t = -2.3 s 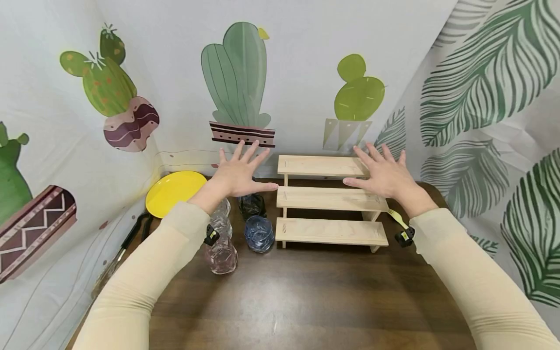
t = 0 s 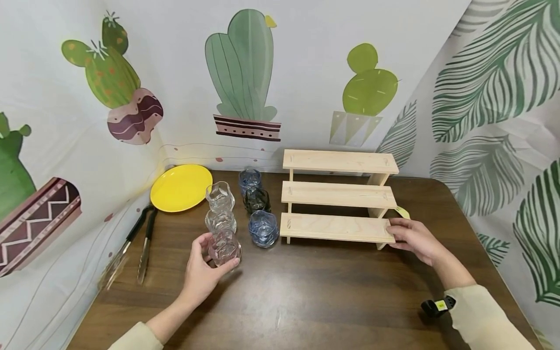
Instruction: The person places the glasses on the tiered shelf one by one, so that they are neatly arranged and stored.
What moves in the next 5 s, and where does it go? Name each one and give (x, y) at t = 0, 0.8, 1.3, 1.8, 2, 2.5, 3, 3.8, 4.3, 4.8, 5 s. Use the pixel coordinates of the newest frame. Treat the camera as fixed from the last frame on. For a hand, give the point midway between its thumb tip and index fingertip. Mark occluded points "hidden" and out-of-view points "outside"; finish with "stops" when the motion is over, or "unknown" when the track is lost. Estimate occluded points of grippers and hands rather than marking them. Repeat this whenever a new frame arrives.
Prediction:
pink glass tumbler: (225, 251) (225, 251) (225, 248) (234, 237) (242, 228) (271, 199) (317, 167) (367, 148) stops
left hand: (225, 248) (225, 249) (224, 248) (234, 237) (241, 228) (273, 199) (320, 166) (372, 143) (376, 144) (372, 141) (366, 140)

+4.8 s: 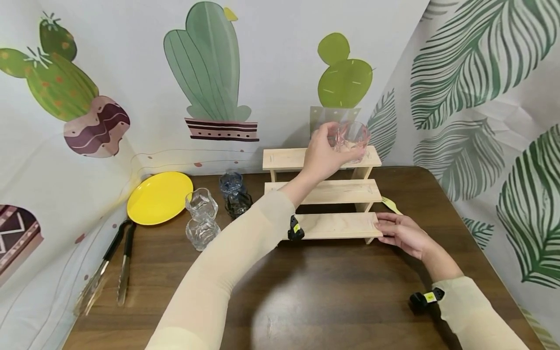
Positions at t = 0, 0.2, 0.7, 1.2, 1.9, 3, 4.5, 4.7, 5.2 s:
clear glass tumbler: (202, 233) (202, 233) (202, 233) (202, 233) (199, 234) (201, 235) (217, 205) (227, 195) (258, 164)
left hand: (351, 136) (345, 136) (296, 161) (232, 198) (199, 224) (202, 230) (218, 199) (229, 189) (262, 158)

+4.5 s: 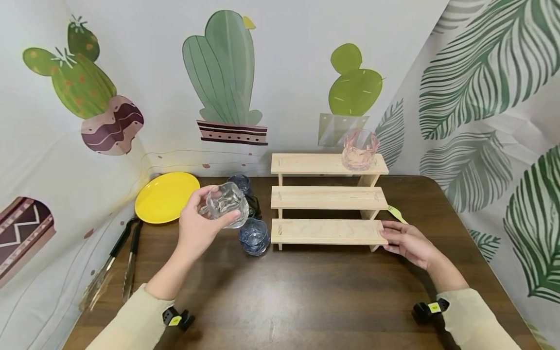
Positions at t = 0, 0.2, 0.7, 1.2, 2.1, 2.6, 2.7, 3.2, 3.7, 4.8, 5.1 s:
clear glass tumbler: (228, 205) (239, 196) (270, 167) (297, 153) (303, 150) stops
left hand: (228, 200) (239, 190) (272, 161) (299, 147) (306, 144) (291, 144) (286, 148) (265, 190) (250, 225) (255, 235) (255, 236)

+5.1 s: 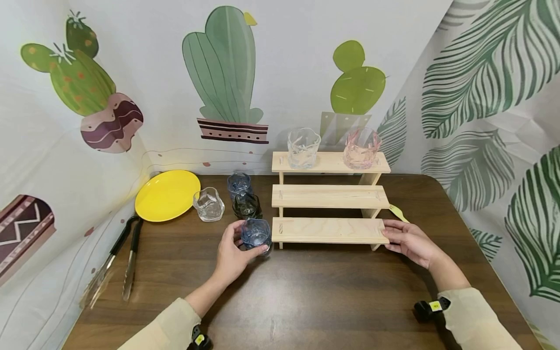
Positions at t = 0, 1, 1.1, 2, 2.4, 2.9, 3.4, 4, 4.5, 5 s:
blue glass tumbler: (256, 236) (250, 228) (252, 224) (332, 195) (357, 187) stops
left hand: (256, 235) (250, 228) (252, 225) (335, 195) (358, 183) (362, 182) (363, 182) (334, 194) (266, 201) (208, 199)

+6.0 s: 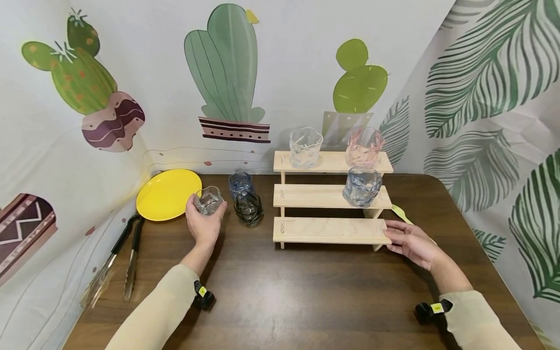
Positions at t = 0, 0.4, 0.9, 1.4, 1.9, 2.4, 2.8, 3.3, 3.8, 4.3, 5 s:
clear glass tumbler: (209, 202) (209, 202) (208, 202) (214, 196) (246, 191) (283, 186) (299, 185) (303, 185) stops
left hand: (209, 198) (210, 198) (209, 198) (216, 192) (249, 186) (287, 181) (303, 179) (307, 179) (304, 179) (273, 188) (247, 200)

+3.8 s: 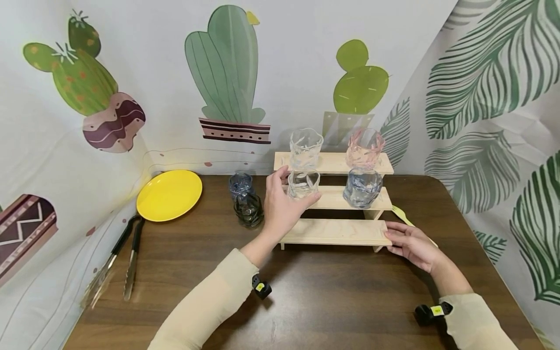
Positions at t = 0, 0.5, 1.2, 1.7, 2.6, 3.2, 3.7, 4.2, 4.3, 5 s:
dark smoky glass tumbler: (248, 210) (247, 208) (246, 206) (247, 206) (246, 208) (245, 212) (261, 223) (302, 228) (312, 227) (360, 228)
left hand: (304, 180) (273, 189) (248, 200) (250, 203) (248, 207) (247, 211) (265, 223) (308, 228) (317, 227) (364, 227)

